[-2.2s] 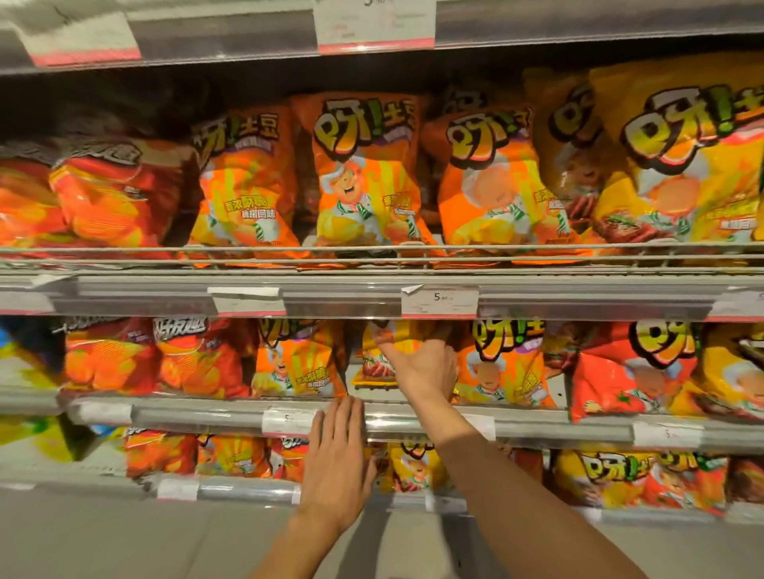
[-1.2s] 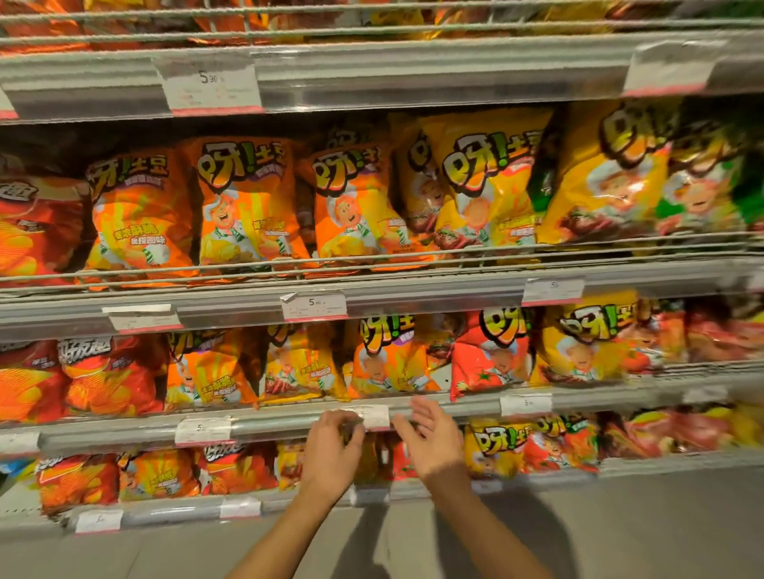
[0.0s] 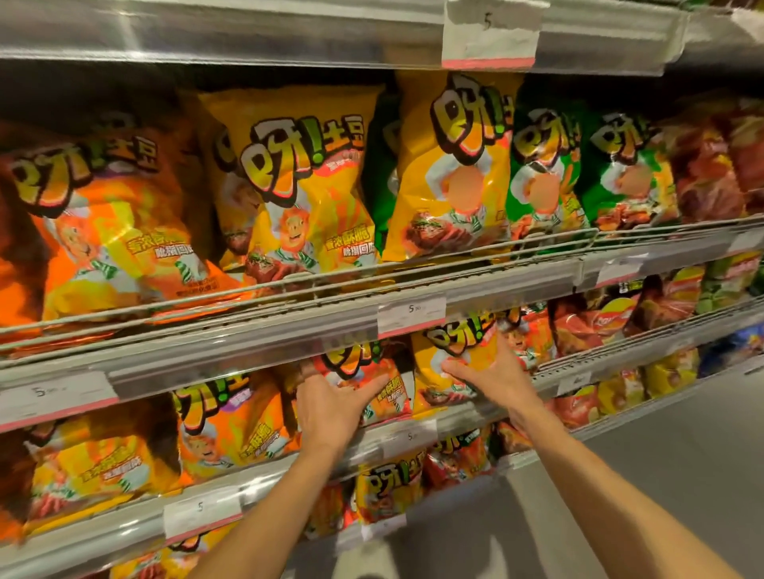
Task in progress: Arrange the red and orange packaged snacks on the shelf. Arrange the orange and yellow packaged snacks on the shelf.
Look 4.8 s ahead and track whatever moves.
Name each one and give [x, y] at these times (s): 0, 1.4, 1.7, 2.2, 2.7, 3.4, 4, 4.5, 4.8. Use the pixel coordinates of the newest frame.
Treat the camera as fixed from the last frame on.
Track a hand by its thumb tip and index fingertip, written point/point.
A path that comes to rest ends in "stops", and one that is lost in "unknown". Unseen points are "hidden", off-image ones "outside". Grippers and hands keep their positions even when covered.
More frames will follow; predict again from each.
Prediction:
red tomato potato snack bag: [364, 382] [467, 347] stops
yellow potato snack bag: [454, 358] [582, 497] [597, 483] [516, 450] [371, 403] [358, 385] [353, 378] stops
left hand: [387, 374]/[344, 407] [491, 358]/[442, 368] [494, 374]/[444, 358] [397, 440]/[379, 418] [329, 514]/[312, 448] [339, 496]/[312, 439] [313, 534]/[309, 513] [307, 564]/[295, 541] [323, 519]/[296, 504]
right hand: [440, 366]/[466, 328] [567, 514]/[591, 496] [584, 510]/[603, 484] [505, 488]/[526, 444] [355, 408]/[389, 378] [338, 394]/[365, 362] [411, 496]/[423, 471] [410, 542]/[432, 514] [380, 506]/[409, 458]

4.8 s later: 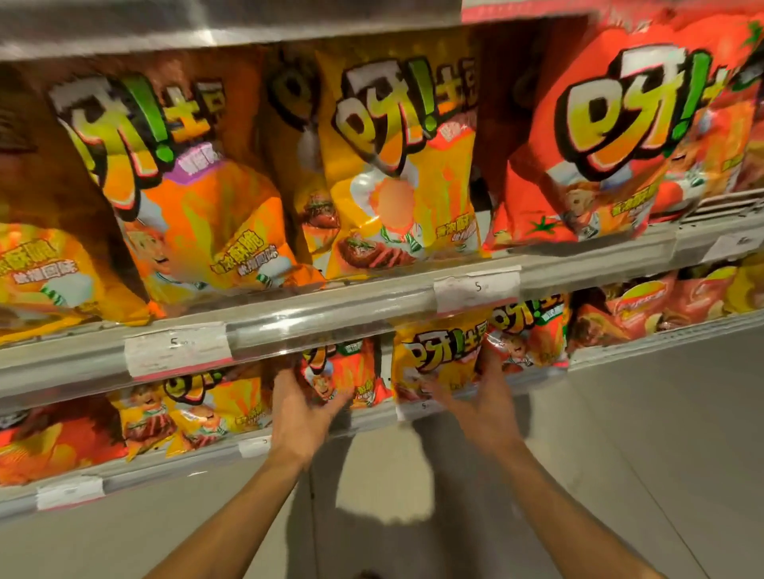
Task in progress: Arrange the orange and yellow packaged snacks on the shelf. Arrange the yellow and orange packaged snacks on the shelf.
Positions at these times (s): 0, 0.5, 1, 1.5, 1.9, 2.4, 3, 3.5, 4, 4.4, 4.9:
red tomato potato snack bag: [343, 372] [349, 379] [344, 386] [421, 349] [440, 340] [449, 336] stops
yellow potato snack bag: [437, 357] [429, 350] [479, 354] [544, 431] [531, 461] [439, 446] [334, 360] stops
red ridged chips bag: [54, 444] [54, 444] [54, 444] [54, 444] [54, 444] [54, 444] [54, 444] [54, 444] [54, 444] [54, 444] [41, 420]
left hand: [350, 389]/[317, 370] [358, 377]/[340, 372] [364, 386]/[317, 361] [443, 369]/[400, 347] [462, 371]/[440, 355] [365, 410]/[348, 405] [296, 501]/[289, 445] [283, 477]/[280, 437] [51, 552]/[37, 544] outside outside
right hand: [423, 380]/[464, 330] [404, 374]/[440, 331] [437, 389]/[479, 352] [504, 465]/[535, 429] [490, 495]/[525, 457] [412, 491]/[443, 443] [298, 379]/[348, 341] [310, 386]/[338, 369] [156, 497]/[193, 448] [20, 514]/[75, 456] outside/[65, 421]

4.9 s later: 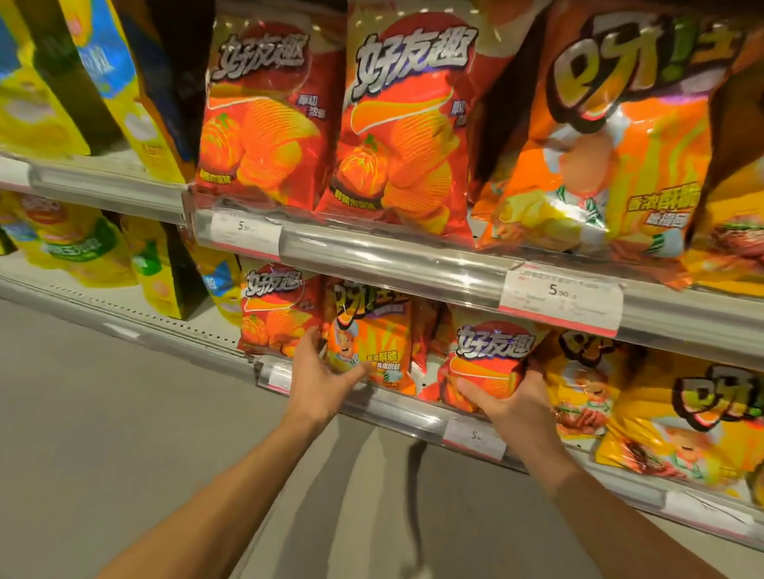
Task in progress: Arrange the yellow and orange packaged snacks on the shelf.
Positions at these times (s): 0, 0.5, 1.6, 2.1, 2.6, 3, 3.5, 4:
orange potato snack bag: [371, 333] [373, 336] [479, 356] [487, 365] stops
red ridged chips bag: [487, 361] [480, 364] [638, 449] [622, 458] [509, 412] [394, 332] [374, 328] [371, 328]
left hand: [372, 365]/[322, 327] [386, 351]/[355, 330] [492, 375]/[459, 343] [500, 390]/[477, 362] [378, 385]/[367, 371] [345, 415]/[337, 365] [346, 415]/[337, 364] [353, 413]/[338, 363]
right hand: [456, 388]/[503, 372] [456, 376]/[497, 351] [586, 466]/[640, 449] [573, 477]/[635, 461] [463, 447]/[528, 407] [365, 337]/[422, 334] [342, 337]/[411, 332] [337, 339]/[416, 336]

